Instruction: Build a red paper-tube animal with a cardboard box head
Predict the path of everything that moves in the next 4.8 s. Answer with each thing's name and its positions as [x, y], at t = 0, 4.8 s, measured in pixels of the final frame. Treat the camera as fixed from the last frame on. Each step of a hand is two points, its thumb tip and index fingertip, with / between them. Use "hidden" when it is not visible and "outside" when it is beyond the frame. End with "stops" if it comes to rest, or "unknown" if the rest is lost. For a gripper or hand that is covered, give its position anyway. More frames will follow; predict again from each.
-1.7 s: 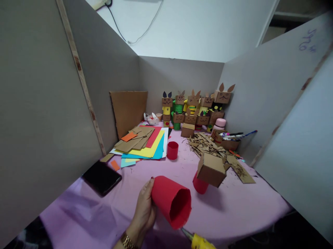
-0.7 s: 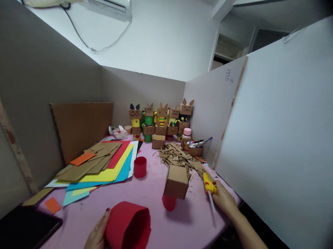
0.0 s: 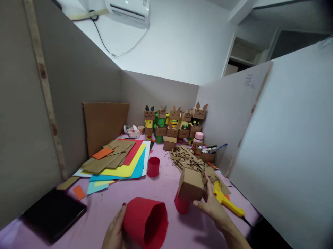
cardboard box head with red paper base: [190, 186] [177, 213]
right hand: [195, 201]/[204, 172] [176, 232]/[169, 212]

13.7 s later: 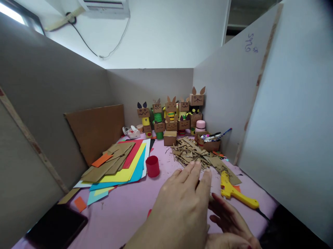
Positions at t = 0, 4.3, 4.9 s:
long red paper tube: hidden [171, 245] [177, 247]
right hand: [255, 235]/[208, 196] [127, 228]/[141, 170] [118, 231]/[137, 160]

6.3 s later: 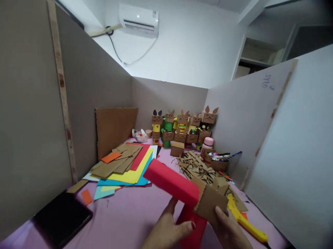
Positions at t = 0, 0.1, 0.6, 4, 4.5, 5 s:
long red paper tube: [172, 182] [186, 171] [184, 181] [173, 203] stops
cardboard box head with red paper base: [209, 203] [215, 200] [222, 204] [210, 199] [209, 203] [210, 203]
short red paper ring: [162, 173] [162, 173] [162, 173] hidden [168, 222] [168, 224]
left hand: [192, 224]/[184, 188] [191, 224]/[183, 192] [164, 202]/[166, 194] unknown
right hand: [217, 205]/[210, 189] [221, 201]/[211, 196] [224, 212]/[225, 194] [219, 216]/[212, 186] [217, 224]/[220, 199] [214, 227]/[214, 199]

